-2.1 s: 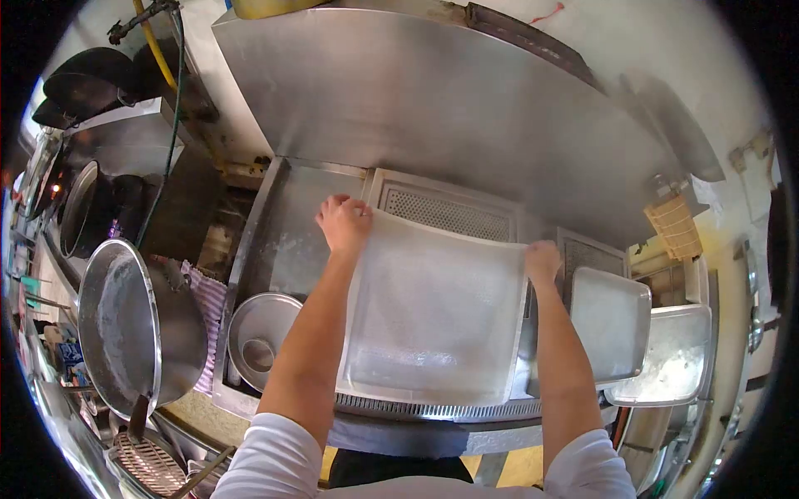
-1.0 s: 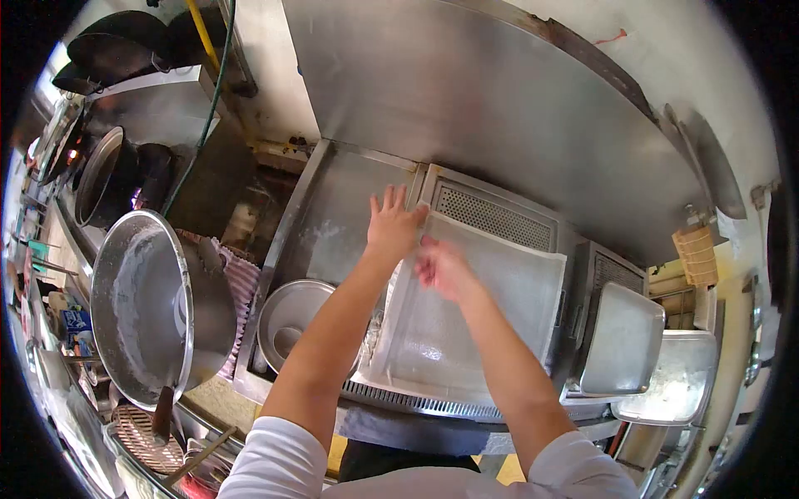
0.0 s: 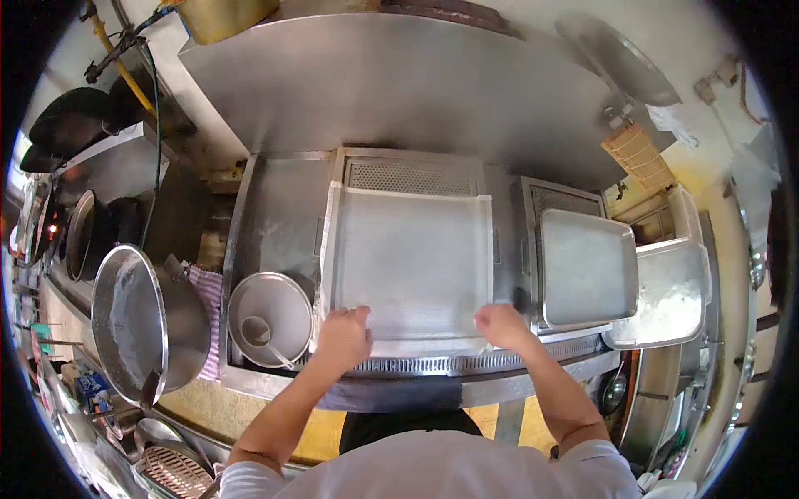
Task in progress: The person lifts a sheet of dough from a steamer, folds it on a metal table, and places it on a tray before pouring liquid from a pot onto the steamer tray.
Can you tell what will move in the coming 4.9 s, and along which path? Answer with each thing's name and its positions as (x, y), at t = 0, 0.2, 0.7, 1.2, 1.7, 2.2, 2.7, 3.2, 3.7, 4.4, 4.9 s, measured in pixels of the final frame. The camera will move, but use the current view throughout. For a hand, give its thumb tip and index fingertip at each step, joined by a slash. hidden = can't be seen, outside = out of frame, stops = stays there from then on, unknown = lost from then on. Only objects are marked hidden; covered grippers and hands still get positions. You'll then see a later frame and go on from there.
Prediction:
white steamer liner cloth: (409, 267) (409, 266) (408, 269) (408, 269) (409, 270) (405, 272) (384, 272) stops
large steel batter pot: (147, 324) (147, 324) (147, 324) (147, 324) (147, 324) (147, 324) (147, 324) (147, 324) (138, 324) (134, 329) (131, 332)
long ladle with wooden handle: (151, 384) (151, 384) (151, 384) (151, 384) (151, 384) (151, 384) (151, 384) (151, 384) (123, 355) (143, 358) (136, 371)
left hand: (365, 332)/(364, 313) (413, 321)/(413, 303) (400, 339)/(400, 326) (339, 322)/(336, 308) (345, 337)/(345, 323) (395, 385)/(390, 368) (329, 433)/(323, 417) (147, 429)/(137, 419) (146, 411)/(139, 401) stops
right hand: (479, 324)/(479, 320) (489, 241)/(493, 231) (478, 217)/(488, 187) (459, 316)/(470, 288) (426, 335)/(427, 330) (495, 351)/(495, 347) (352, 427)/(352, 413) (140, 423)/(122, 416) (118, 376)/(123, 370) (140, 382)/(146, 377) (131, 399)/(136, 391)

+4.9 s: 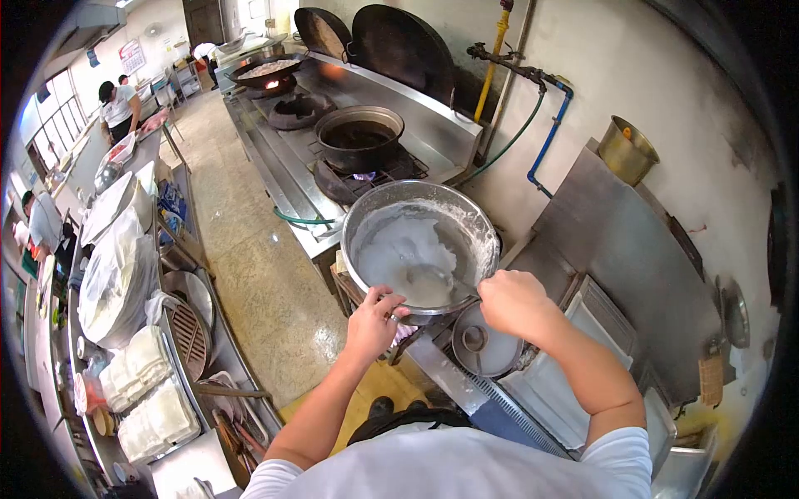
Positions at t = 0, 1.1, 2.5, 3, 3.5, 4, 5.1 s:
large steel batter pot: (419, 251) (424, 252) (408, 229) (410, 228) (424, 240) (422, 247) (418, 252)
long ladle with wooden handle: (464, 287) (453, 293) (418, 273) (417, 267) (375, 225) (363, 225) (372, 240)
small steel measuring cup: (473, 338) (473, 338) (473, 338) (473, 338) (473, 338) (474, 336) (422, 263)
left hand: (402, 310)/(401, 301) (408, 311)/(404, 302) (383, 247)/(385, 240) (400, 264)/(405, 241) (387, 225)/(385, 216) (368, 216)/(361, 192) (373, 228)/(369, 204)
right hand: (493, 305)/(494, 304) (491, 307)/(490, 309) (437, 293)/(443, 297) (435, 280)/(436, 276) (489, 318)/(497, 315) (469, 354)/(473, 357) (441, 278)/(443, 275)

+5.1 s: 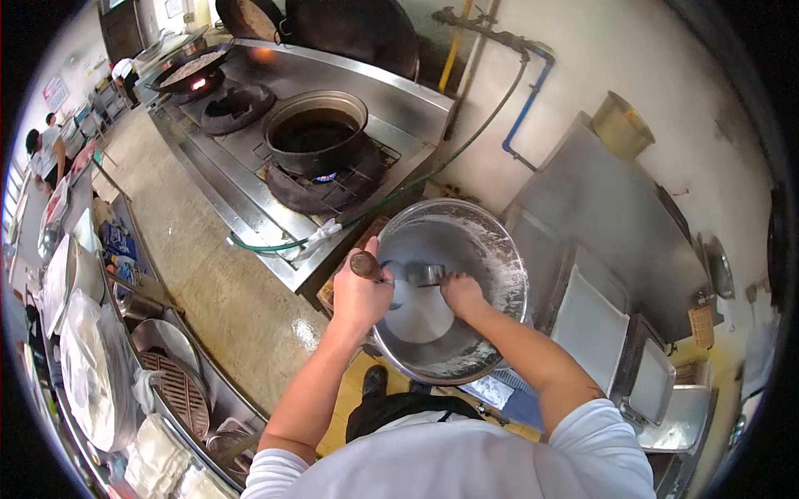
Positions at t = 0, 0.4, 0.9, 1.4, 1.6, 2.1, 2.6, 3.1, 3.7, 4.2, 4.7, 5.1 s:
large steel batter pot: (447, 291) (442, 292) (433, 279) (426, 271) stops
long ladle with wooden handle: (377, 274) (379, 273) (357, 254) (370, 243) (391, 240) (384, 249) (340, 199) (362, 197) (346, 227) (360, 272) (359, 286) (359, 286)
small steel measuring cup: (426, 274) (423, 306) (400, 311) (445, 270) (460, 262) (490, 262) (477, 271) (455, 264) (459, 268) (472, 274) (543, 295) (604, 336)
left hand: (385, 271)/(372, 240) (380, 274)/(369, 242) (365, 253)/(351, 225) (380, 229)/(392, 222) (406, 230)/(416, 226) (380, 217)/(378, 212) (327, 163)/(323, 151) (393, 170)/(387, 184) (343, 215)/(353, 209) (373, 248)/(363, 231) (423, 351)/(399, 336) (557, 370)/(551, 361)
right hand: (451, 289)/(452, 284) (440, 325)/(439, 324) (424, 326)/(423, 331) (463, 289)/(467, 295) (477, 284)/(479, 291) (507, 284)/(510, 291) (499, 287)/(499, 289) (470, 280)/(472, 283) (476, 286)/(481, 292) (489, 297)/(492, 307) (555, 317)/(554, 327) (607, 354)/(605, 362)

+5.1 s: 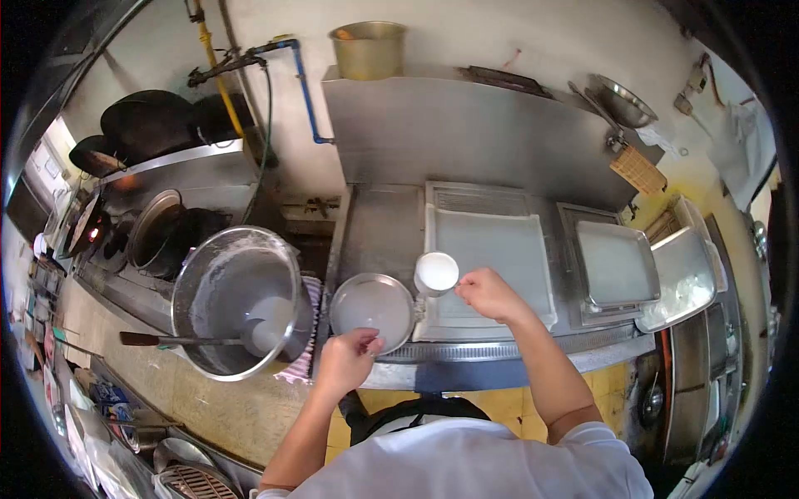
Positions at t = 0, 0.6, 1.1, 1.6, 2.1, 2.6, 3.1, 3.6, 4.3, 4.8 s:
small steel measuring cup: (436, 273) (512, 261) (514, 275) (526, 279) (530, 234) (538, 231) (541, 243) (472, 261) (363, 317) (369, 325)
left hand: (379, 342)/(373, 334) (448, 340)/(442, 337) (442, 338)/(437, 334) (435, 336)/(430, 333) (446, 326)/(442, 324) (489, 300)/(466, 280) (483, 256)/(460, 238) (377, 326)/(371, 315) (370, 382)/(362, 372) (403, 448)/(387, 442)
right hand: (456, 290)/(462, 300) (519, 277)/(520, 284) (520, 292)/(518, 294) (528, 298)/(526, 300) (529, 265)/(529, 255) (545, 270)/(541, 246) (550, 283)/(546, 258) (490, 295)/(479, 280) (378, 352)/(387, 347) (405, 438)/(395, 429)

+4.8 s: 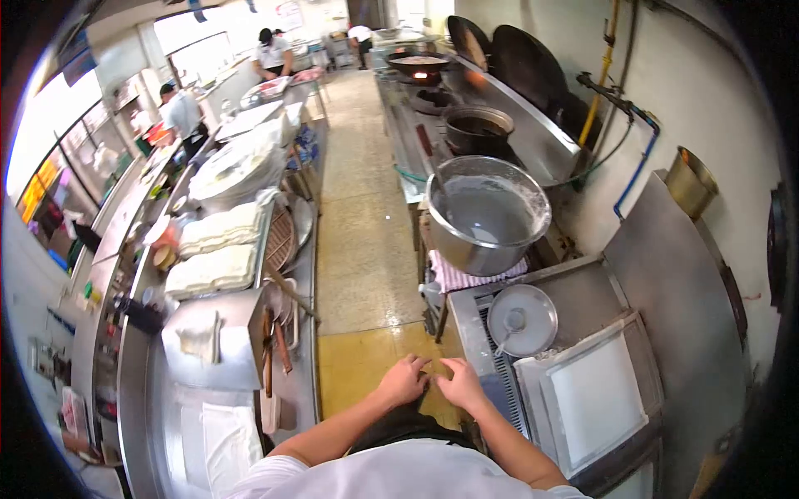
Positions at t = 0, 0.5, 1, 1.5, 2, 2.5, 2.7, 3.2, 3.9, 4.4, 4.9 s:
steel steamer lid with cloth-covered handle: (210, 339) (210, 339) (210, 339) (211, 342) (214, 339) (336, 351) (448, 384) (593, 434) (621, 386) stops
left hand: (427, 376)/(429, 361) (329, 389)/(321, 375) (213, 375)/(207, 367) (193, 369)/(189, 363) (187, 359)/(182, 350) (297, 394)/(294, 375) (394, 440)/(399, 423) (506, 441)/(520, 424) (543, 367)/(553, 355) (545, 366)/(554, 355) (563, 371)/(572, 360)
right hand: (438, 375)/(442, 366) (341, 382)/(342, 370) (213, 354)/(215, 344) (190, 331)/(192, 324) (198, 333)/(199, 327) (322, 362)/(322, 346) (448, 405)/(458, 389) (616, 437)/(624, 437) (647, 379)/(648, 387) (640, 376)/(643, 386) (637, 377)/(641, 381)

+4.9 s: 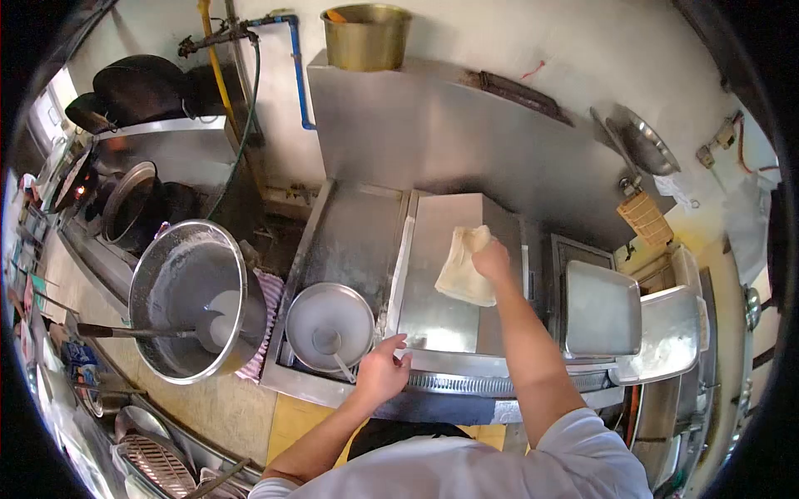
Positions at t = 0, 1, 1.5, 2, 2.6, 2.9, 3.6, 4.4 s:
left hand: (409, 356)/(404, 337) outside/(394, 497) outside outside outside outside outside outside
right hand: (478, 253)/(486, 247) (418, 496)/(405, 486) outside outside outside outside outside outside

